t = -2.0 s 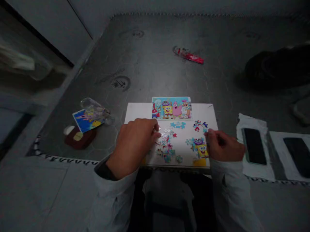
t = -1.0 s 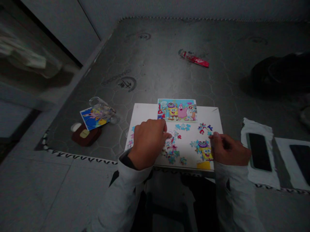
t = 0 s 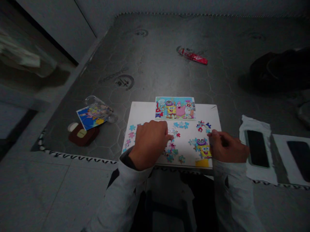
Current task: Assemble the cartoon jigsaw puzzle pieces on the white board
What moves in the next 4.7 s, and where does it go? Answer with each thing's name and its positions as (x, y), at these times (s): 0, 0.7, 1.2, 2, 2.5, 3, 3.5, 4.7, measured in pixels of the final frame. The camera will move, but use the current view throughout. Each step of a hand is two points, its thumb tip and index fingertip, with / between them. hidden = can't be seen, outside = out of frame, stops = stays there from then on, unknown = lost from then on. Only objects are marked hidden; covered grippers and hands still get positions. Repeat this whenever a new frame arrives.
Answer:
left hand: (170, 136)/(164, 135) (177, 134)/(169, 133) (174, 139)/(169, 135) (179, 153)/(180, 153) (180, 154)/(181, 149) (175, 153)/(178, 152) (175, 133)/(175, 131) (174, 134)/(181, 127)

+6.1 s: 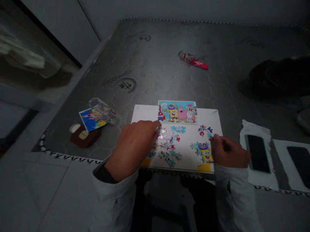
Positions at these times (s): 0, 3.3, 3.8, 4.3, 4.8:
left hand: (156, 133)/(157, 132) (139, 134)/(138, 132) (143, 136)/(142, 132) (149, 139)/(152, 135) (148, 138)/(150, 136)

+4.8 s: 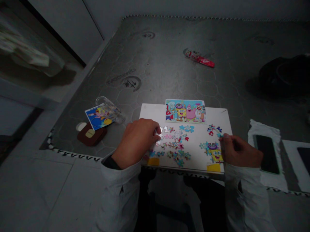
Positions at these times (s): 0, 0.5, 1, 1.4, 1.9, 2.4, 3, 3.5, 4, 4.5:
left hand: (156, 137)/(157, 135) (155, 137)/(158, 135) (156, 137)/(158, 135) (156, 137)/(157, 136) (156, 134)/(156, 135) (156, 130)/(161, 129) (157, 137)/(157, 131) (160, 137)/(156, 132) (160, 129)/(158, 132) (156, 128)/(158, 130)

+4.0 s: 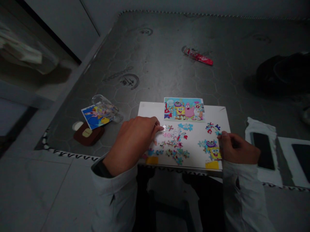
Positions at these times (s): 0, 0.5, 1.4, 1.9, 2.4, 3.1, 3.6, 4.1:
left hand: (158, 127)/(156, 130) (154, 126)/(157, 128) (155, 131)/(159, 134) (156, 131)/(161, 135) (155, 125)/(155, 126) (156, 128)/(154, 127) (156, 122)/(159, 119) (155, 121)/(158, 119)

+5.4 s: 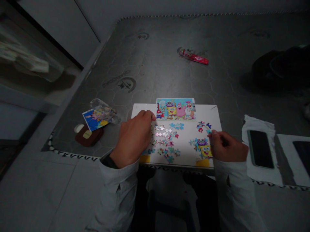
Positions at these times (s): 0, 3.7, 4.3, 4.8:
left hand: (144, 126)/(153, 120) (145, 133)/(153, 131) (164, 133)/(165, 135) (168, 137)/(171, 136)

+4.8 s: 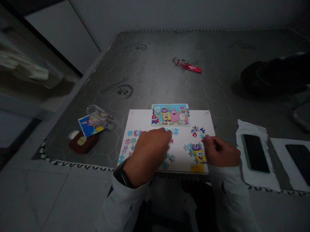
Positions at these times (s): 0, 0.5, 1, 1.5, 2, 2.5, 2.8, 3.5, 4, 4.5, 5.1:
red and blue puzzle piece: hidden hidden hidden hidden (166, 142) (182, 147) stops
left hand: (163, 143)/(166, 141) (161, 139)/(163, 140) (160, 139)/(161, 140) (161, 139)/(163, 142) (161, 140)/(164, 142) (179, 145)/(178, 148) (180, 144)/(176, 146) (180, 144)/(177, 143) (182, 145)/(178, 143) (174, 143)/(173, 139) (161, 140)/(160, 137)
right hand: (206, 136)/(204, 141) (206, 135)/(204, 140) (206, 135)/(205, 139) (206, 135)/(204, 139) (206, 135)/(205, 139) (197, 142)/(197, 145) (189, 148)/(191, 147) (189, 147)/(191, 148) stops

